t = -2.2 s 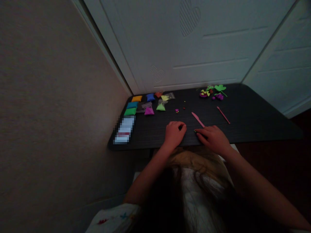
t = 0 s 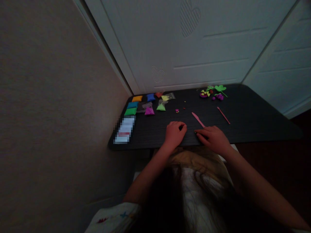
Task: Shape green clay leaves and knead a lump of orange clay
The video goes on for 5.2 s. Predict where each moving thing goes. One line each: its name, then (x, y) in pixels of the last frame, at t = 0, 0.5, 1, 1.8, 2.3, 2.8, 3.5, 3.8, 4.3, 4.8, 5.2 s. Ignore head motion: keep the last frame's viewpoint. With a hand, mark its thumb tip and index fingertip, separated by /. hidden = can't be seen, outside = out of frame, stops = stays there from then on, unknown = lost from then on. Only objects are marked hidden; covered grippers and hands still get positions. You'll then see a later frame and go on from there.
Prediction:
left hand: (185, 126)/(186, 126) (185, 126)/(186, 127) (185, 125)/(186, 127) (185, 126)/(186, 127) (185, 125)/(186, 126) (185, 126)/(186, 127) (185, 125)/(186, 127) (185, 126)/(187, 127) (178, 122)/(182, 121) stops

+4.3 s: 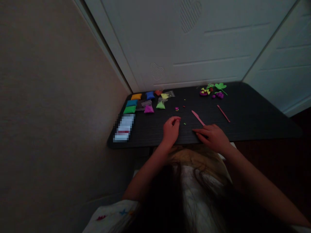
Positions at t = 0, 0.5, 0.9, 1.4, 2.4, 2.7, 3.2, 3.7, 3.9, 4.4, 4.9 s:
small green clay piece: (194, 129) (194, 129) (194, 129) (194, 129) (194, 129) (194, 129) (194, 129) (195, 122) (192, 122) (188, 122) (189, 126)
left hand: (178, 120)/(181, 119) (177, 120)/(179, 119) (177, 120)/(179, 119) (177, 120)/(181, 119) (178, 120)/(181, 119) (178, 121)/(181, 119) (179, 121)/(182, 120) (188, 124)/(190, 122) (190, 126)/(192, 123) (189, 125)/(190, 124) (189, 127)/(190, 127)
right hand: (198, 135)/(194, 130) (198, 135)/(195, 129) (199, 134)/(194, 130) (199, 134)/(194, 130) (199, 135)/(195, 131) (199, 135)/(195, 129) (199, 134)/(195, 130) (201, 131)/(195, 123) (198, 133)/(193, 123) (194, 134)/(189, 124) (193, 129)/(188, 121)

